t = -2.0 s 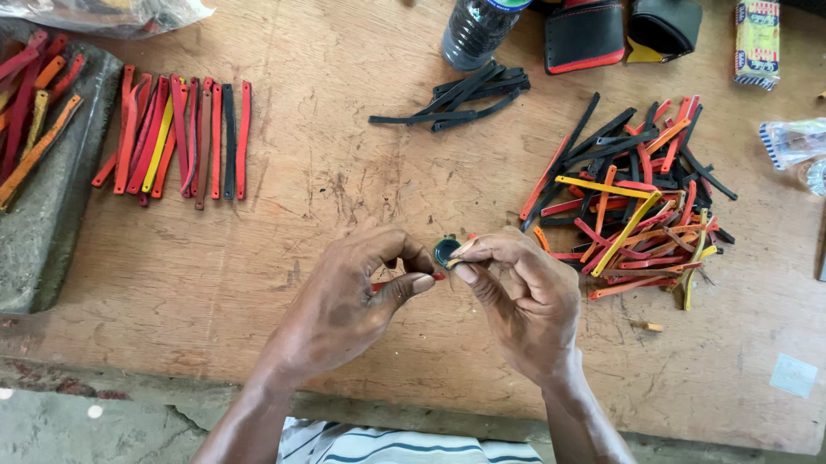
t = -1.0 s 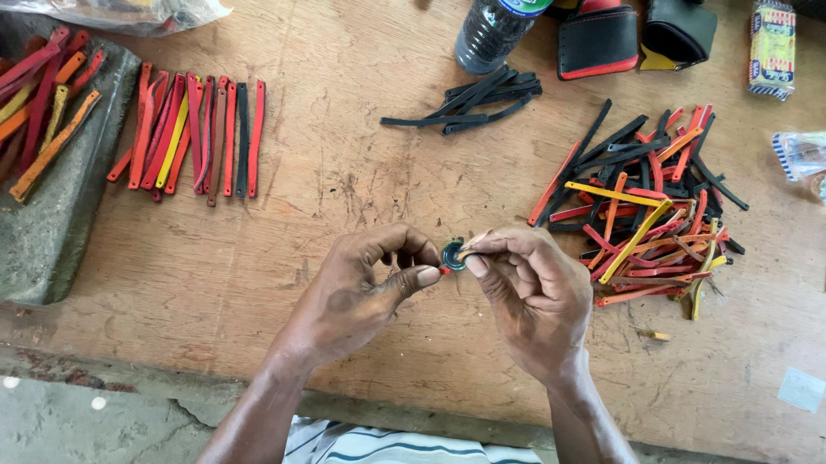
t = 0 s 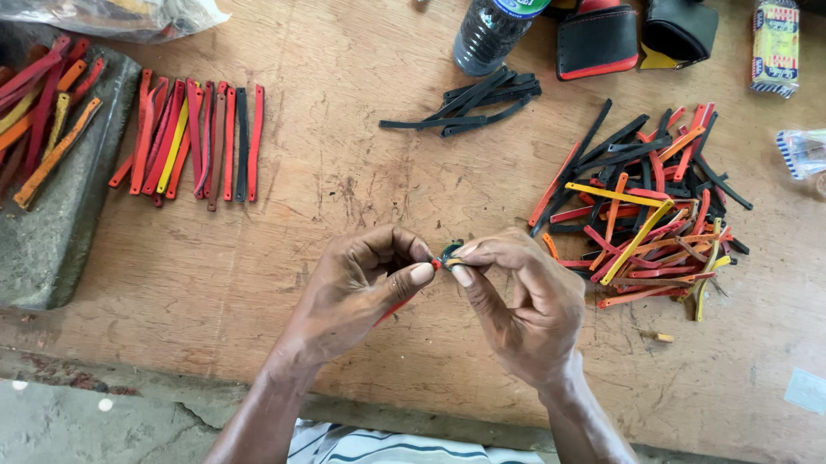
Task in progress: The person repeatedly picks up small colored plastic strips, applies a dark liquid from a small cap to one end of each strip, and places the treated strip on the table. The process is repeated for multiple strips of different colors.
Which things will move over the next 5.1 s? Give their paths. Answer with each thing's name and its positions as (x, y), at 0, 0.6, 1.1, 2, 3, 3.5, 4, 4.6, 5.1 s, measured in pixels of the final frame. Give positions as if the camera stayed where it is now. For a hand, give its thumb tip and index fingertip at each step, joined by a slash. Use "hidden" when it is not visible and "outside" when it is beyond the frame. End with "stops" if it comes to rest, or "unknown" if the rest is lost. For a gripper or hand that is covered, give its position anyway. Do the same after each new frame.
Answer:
red strip: (404, 298) (422, 313) (422, 308) (416, 290) (418, 274) (423, 278) (419, 271) (423, 282) (424, 271)
small stained sponge applicator: (452, 262) (457, 245) (448, 263) (447, 244) (430, 256) (451, 218) (434, 248) (455, 222) (441, 243)
left hand: (429, 273)/(428, 269) (423, 265)/(429, 256) (422, 261)/(428, 250) (415, 257)/(406, 233) (409, 260)/(410, 220) (414, 264)/(416, 228) (410, 259)/(409, 219) (415, 268)/(418, 235) (414, 265)/(415, 222)
right hand: (458, 270)/(475, 253) (466, 252)/(483, 241) (451, 272)/(465, 260) (457, 257)/(467, 240) (433, 265)/(442, 252) (461, 229)/(475, 213) (436, 259)/(448, 247) (464, 234)/(475, 215) (444, 254)/(455, 239)

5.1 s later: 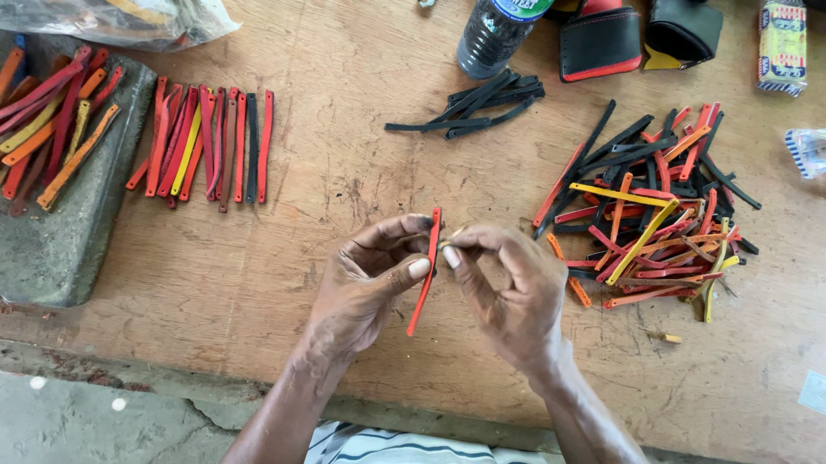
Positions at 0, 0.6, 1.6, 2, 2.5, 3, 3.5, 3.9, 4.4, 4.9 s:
red strip: (430, 272) (432, 262) (426, 251) (426, 243) (424, 237) (419, 231) (423, 241) (433, 257) (429, 241) (420, 230)
small stained sponge applicator: (445, 244) (442, 251) (441, 293) (437, 275) (440, 275) (437, 298) (460, 264) (452, 225) (438, 268) (435, 299)
left hand: (420, 266)/(421, 225) (424, 275)/(426, 220) (422, 285)/(419, 209) (425, 291)/(417, 203) (426, 291)/(417, 198) (423, 282)/(407, 189) (416, 295)/(412, 200) (423, 312)/(428, 212) (424, 294)/(423, 195) (420, 283)/(408, 188)
right hand: (449, 255)/(459, 240) (446, 262)/(458, 246) (443, 298)/(453, 288) (444, 285)/(453, 271) (446, 286)/(456, 271) (441, 305)/(448, 298) (466, 273)/(475, 261) (461, 237)/(470, 219) (445, 277)/(454, 262) (442, 306)/(454, 293)

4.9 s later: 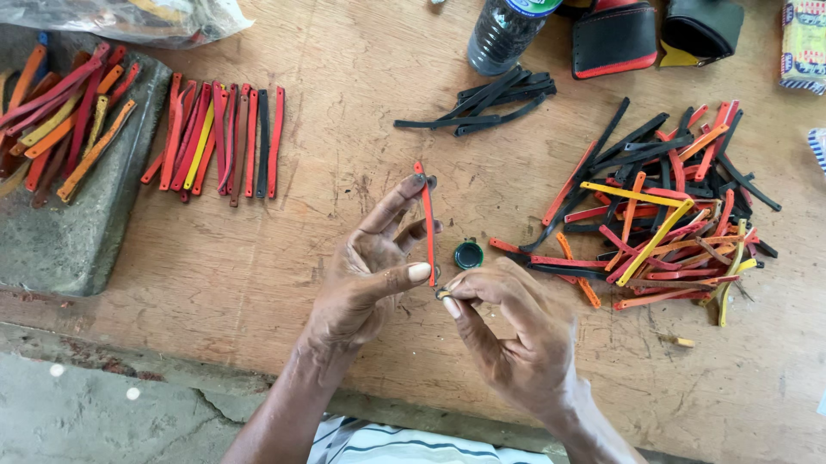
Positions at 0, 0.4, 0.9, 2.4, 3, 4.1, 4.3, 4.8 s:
red strip: (429, 226) (447, 249) (341, 173) (289, 137) stops
orange strip: (577, 271) (577, 271) (577, 271) (577, 271) (616, 213) (384, 179) (365, 206) (391, 236)
small stained sponge applicator: (443, 294) (465, 241) (454, 265) (507, 285) (548, 307) (474, 242) (469, 242) (480, 240)
left hand: (427, 278)/(417, 182) (431, 310)/(439, 201) (326, 222)/(344, 137) (476, 223)/(507, 195) (556, 226)/(572, 209) (382, 181)/(369, 148) (375, 193)/(357, 178) (421, 234)/(423, 215)
right hand: (449, 301)/(462, 289) (473, 256)/(487, 237) (465, 278)/(473, 259) (514, 299)/(528, 285) (555, 320)/(569, 308) (478, 249)/(484, 220) (476, 251)/(479, 219) (486, 251)/(492, 233)

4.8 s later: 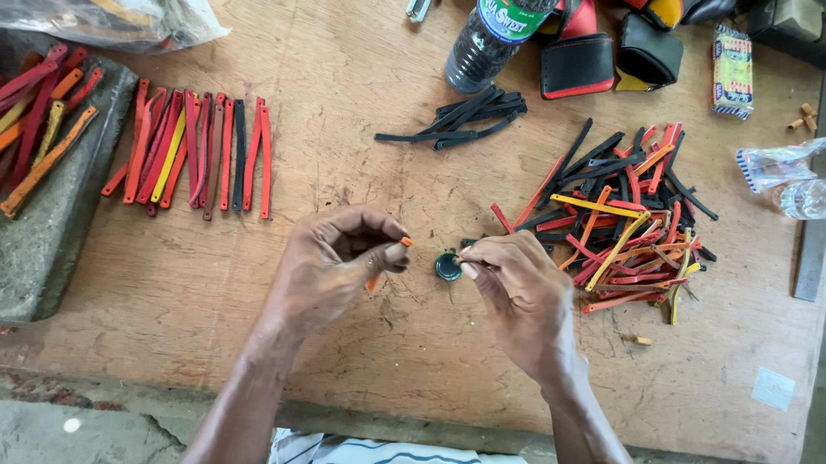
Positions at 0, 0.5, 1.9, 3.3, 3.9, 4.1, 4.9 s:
orange strip: (387, 262) (447, 269) (413, 293) (431, 296) (426, 297) (427, 297) (427, 288)
left hand: (402, 253)/(404, 234) (444, 280)/(444, 266) (436, 268)/(435, 257) (428, 257)/(434, 251) stops
right hand: (465, 269)/(470, 252) (468, 270)/(481, 248) (464, 262)/(481, 246) (466, 250)/(484, 241) (455, 262)/(470, 253) (455, 260)/(469, 250) (453, 269)/(467, 258)

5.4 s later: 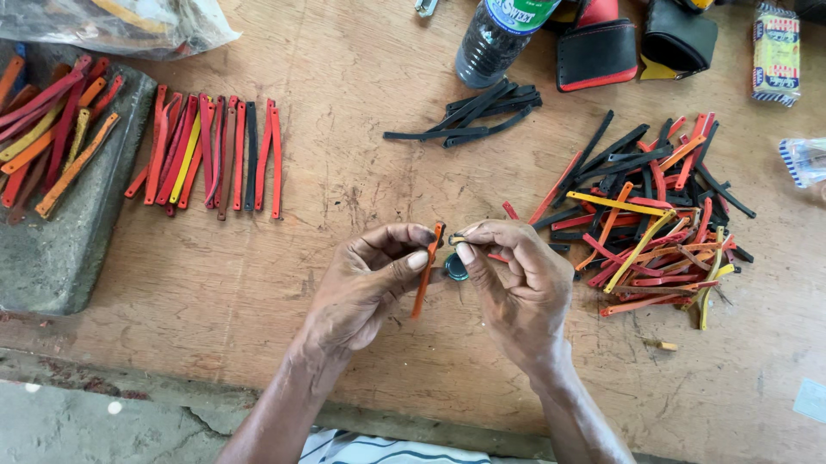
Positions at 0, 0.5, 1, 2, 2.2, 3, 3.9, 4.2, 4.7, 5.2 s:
small stained sponge applicator: (457, 238) (448, 231) (451, 240) (465, 259) (464, 262) (457, 245) (434, 263) (436, 249) (437, 265) (440, 273)
left hand: (418, 258)/(423, 240) (419, 256)/(425, 235) (419, 252)/(426, 232) (411, 255)/(418, 233) (412, 256)/(416, 234) (418, 267)/(421, 235) (419, 273)/(421, 220) (423, 275)/(426, 222) stops
right hand: (464, 253)/(472, 236) (453, 241)/(462, 227) (456, 246)/(468, 236) (472, 268)/(475, 247) (469, 269)/(474, 250) (466, 257)/(474, 237) (439, 271)/(450, 260) (440, 258)/(452, 244) (441, 273)/(450, 261) (446, 278)/(455, 269)

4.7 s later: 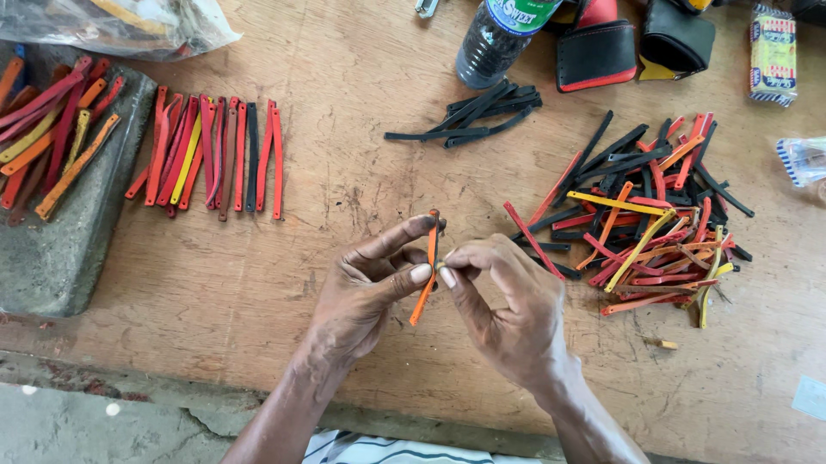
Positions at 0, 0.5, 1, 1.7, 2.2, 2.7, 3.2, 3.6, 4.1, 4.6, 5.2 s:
small stained sponge applicator: (440, 264) (443, 272) (441, 278) (450, 267) (452, 267) (454, 264) (451, 254) (452, 263) (447, 279) (468, 244) (444, 260)
right hand: (445, 273)/(454, 260) (449, 277)/(459, 268) (445, 281)/(456, 273) (453, 277)/(466, 265) (455, 275)/(467, 264) (456, 272)/(470, 261) (459, 264)/(465, 250) (456, 271)/(467, 258) (451, 280)/(460, 270) (477, 254)/(480, 239) (447, 272)/(454, 254)

